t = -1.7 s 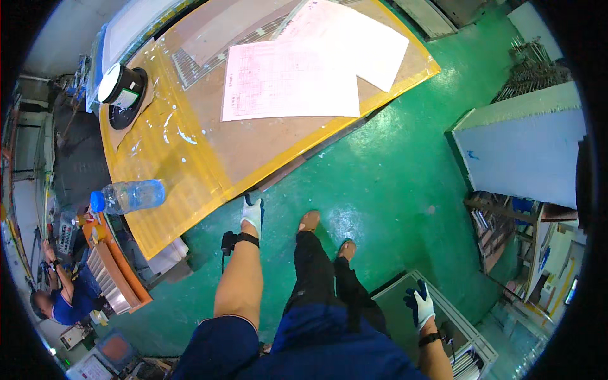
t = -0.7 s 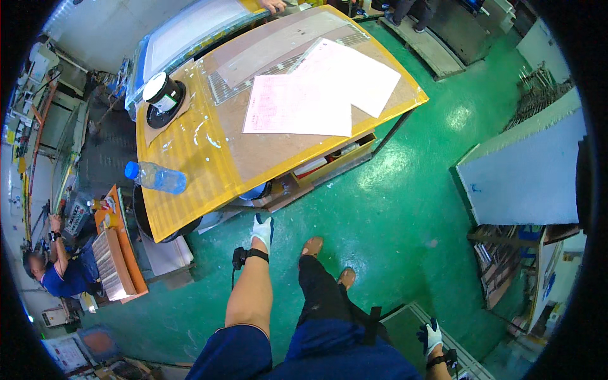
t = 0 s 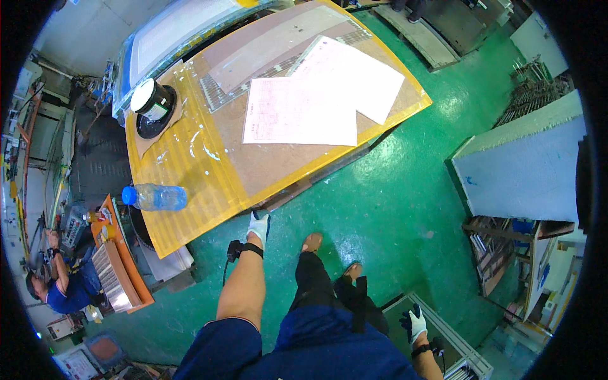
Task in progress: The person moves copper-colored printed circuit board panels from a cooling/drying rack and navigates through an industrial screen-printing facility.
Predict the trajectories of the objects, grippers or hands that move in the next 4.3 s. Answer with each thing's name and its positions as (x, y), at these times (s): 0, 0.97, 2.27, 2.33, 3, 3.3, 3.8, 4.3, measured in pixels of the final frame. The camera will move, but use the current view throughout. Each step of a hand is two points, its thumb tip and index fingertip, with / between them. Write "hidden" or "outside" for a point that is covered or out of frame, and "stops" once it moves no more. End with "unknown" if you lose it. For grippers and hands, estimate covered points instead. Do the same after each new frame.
left hand: (264, 215)/(256, 206) (341, 213)/(338, 212) (500, 290)/(495, 287) (500, 297)/(494, 293) (501, 353)/(494, 356) (505, 353)/(500, 356) (511, 359)/(511, 361) (521, 351)/(521, 348)
right hand: (410, 312)/(416, 303) (449, 281)/(451, 276) (446, 311)/(435, 308) (444, 305)/(434, 301) (493, 354)/(488, 353) (502, 357)/(499, 356) (510, 355)/(506, 355) (517, 349)/(515, 349)

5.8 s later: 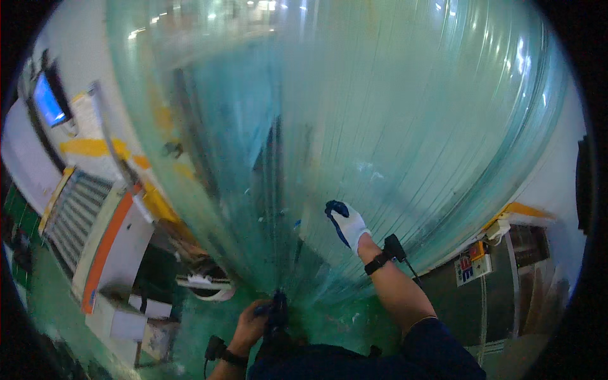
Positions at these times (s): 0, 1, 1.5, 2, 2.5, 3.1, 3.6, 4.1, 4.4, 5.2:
blue and white work gloves: (275, 313) (219, 206) (267, 145) (291, 118) (322, 93) (323, 83) (331, 68) (336, 58) (346, 43) (350, 47)
pale green door: (409, 142) (398, 111) (424, 129) hidden hidden hidden hidden hidden hidden hidden
left hand: (269, 313)/(272, 305) (217, 208)/(210, 201) (238, 159)/(230, 161) (288, 117)/(284, 117) (320, 90)/(318, 90) (323, 81)/(322, 82) (318, 90)/(317, 92) (335, 56)/(334, 57) (345, 43)/(345, 44) (349, 46)/(348, 47)
right hand: (332, 213)/(331, 205) (388, 171)/(402, 166) (363, 148)/(374, 146) (385, 173)/(394, 176) (362, 133)/(365, 140) (357, 37)/(356, 37) (353, 35)/(351, 34) (354, 37)/(353, 37) (348, 41)/(346, 41) unknown

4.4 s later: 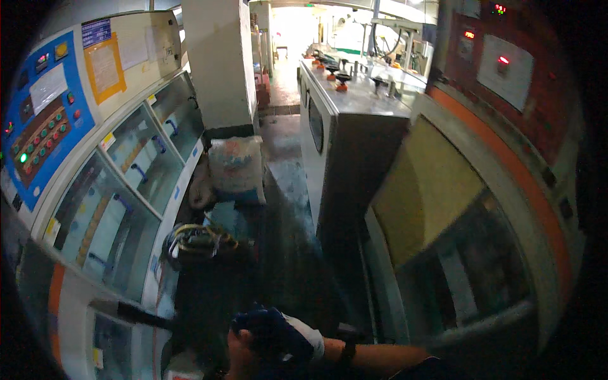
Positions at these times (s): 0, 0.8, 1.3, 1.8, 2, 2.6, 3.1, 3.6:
blue and white work gloves: (258, 334) (294, 139) (286, 135) (283, 110) (282, 105) (287, 70) (278, 61) (265, 66)
left hand: (252, 324)/(256, 320) (290, 132)/(287, 134) (281, 129)/(280, 131) (280, 105)/(279, 107) (280, 100)/(280, 102) (288, 68)/(289, 69) (274, 59)/(277, 60) (261, 64)/(260, 66)

